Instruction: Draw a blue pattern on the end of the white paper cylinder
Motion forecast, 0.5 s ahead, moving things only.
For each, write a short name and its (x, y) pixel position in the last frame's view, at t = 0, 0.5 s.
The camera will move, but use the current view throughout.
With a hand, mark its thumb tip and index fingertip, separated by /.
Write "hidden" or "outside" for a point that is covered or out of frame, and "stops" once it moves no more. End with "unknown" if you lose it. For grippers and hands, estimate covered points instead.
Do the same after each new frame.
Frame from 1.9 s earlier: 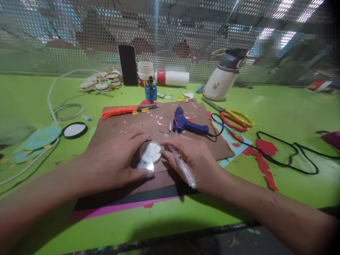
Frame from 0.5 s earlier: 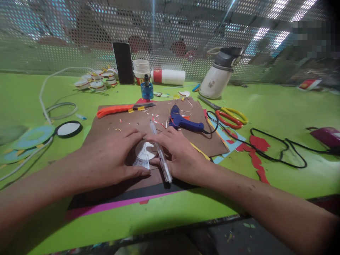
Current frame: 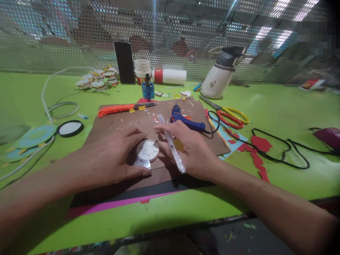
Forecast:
clear white pen: (172, 145) (181, 133)
right hand: (157, 142)/(146, 134) (163, 130)/(157, 125)

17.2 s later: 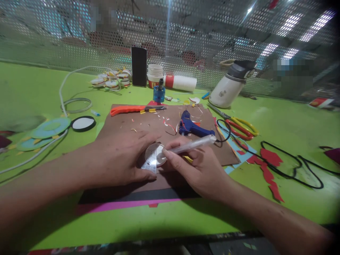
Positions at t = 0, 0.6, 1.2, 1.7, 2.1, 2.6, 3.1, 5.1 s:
clear white pen: (189, 146) (190, 147) (190, 148) (211, 136) (195, 146) (197, 149) (182, 151) (188, 147)
small transparent ruler: hidden (152, 159) (152, 159) (147, 152) (143, 147) (139, 140) (140, 141) (145, 154)
right hand: (160, 152)/(163, 161) (159, 154)/(163, 162) (160, 153)/(163, 161) (175, 139)/(176, 146) (174, 140)/(167, 140) (169, 143)/(164, 143) (161, 159)/(159, 141) (169, 144)/(163, 135)

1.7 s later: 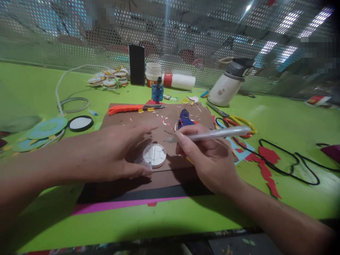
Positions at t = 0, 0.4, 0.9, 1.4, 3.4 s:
clear white pen: (210, 135) (195, 144) (196, 148) (181, 150) (187, 145)
small transparent ruler: (146, 151) (143, 146) (138, 139) (139, 141) (144, 153)
right hand: (174, 138)/(175, 144) (173, 139)/(166, 139) (168, 142)/(163, 142) (160, 158)/(158, 140) (168, 142)/(162, 134)

